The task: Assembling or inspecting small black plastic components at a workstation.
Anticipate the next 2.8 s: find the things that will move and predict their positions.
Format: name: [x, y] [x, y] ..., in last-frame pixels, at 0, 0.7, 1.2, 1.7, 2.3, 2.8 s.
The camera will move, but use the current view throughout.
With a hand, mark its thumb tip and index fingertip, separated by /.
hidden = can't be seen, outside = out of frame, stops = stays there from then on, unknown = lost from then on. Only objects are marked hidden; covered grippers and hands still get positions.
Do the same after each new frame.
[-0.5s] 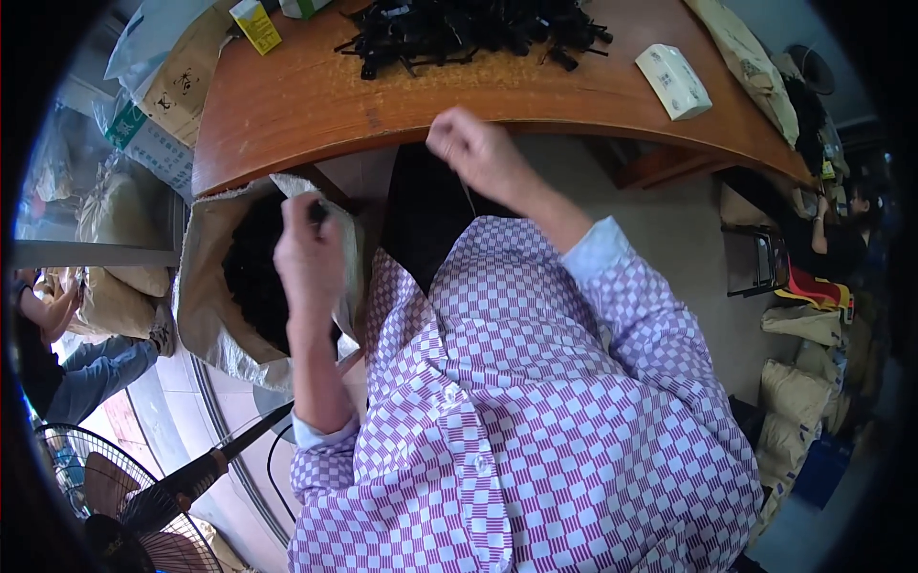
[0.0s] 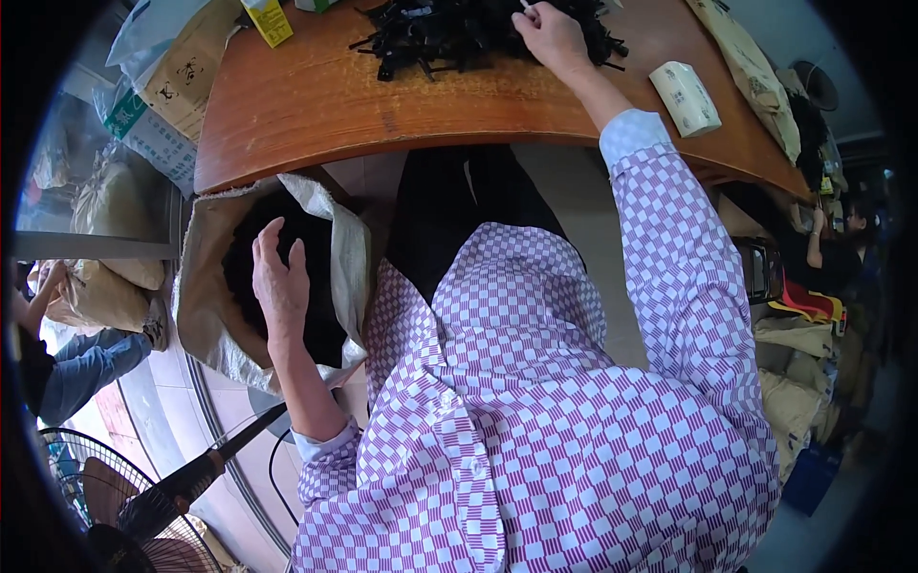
small black plastic component: hidden [469, 92] [453, 201] [442, 210] [435, 208] [451, 216]
small metal trimming blade: [528, 10] [493, 58] [468, 178] [458, 212] [446, 203] [488, 186]
left hand: [297, 244]/[280, 221] [457, 168]/[422, 98] [478, 230]/[464, 171] [462, 221]/[452, 201] [446, 217]/[437, 194] [441, 212]/[458, 186]
right hand: [518, 12]/[535, 19] [480, 72]/[479, 80] [457, 195]/[459, 200] [464, 213]/[463, 218] [454, 211]/[445, 207] [473, 203]/[463, 198]

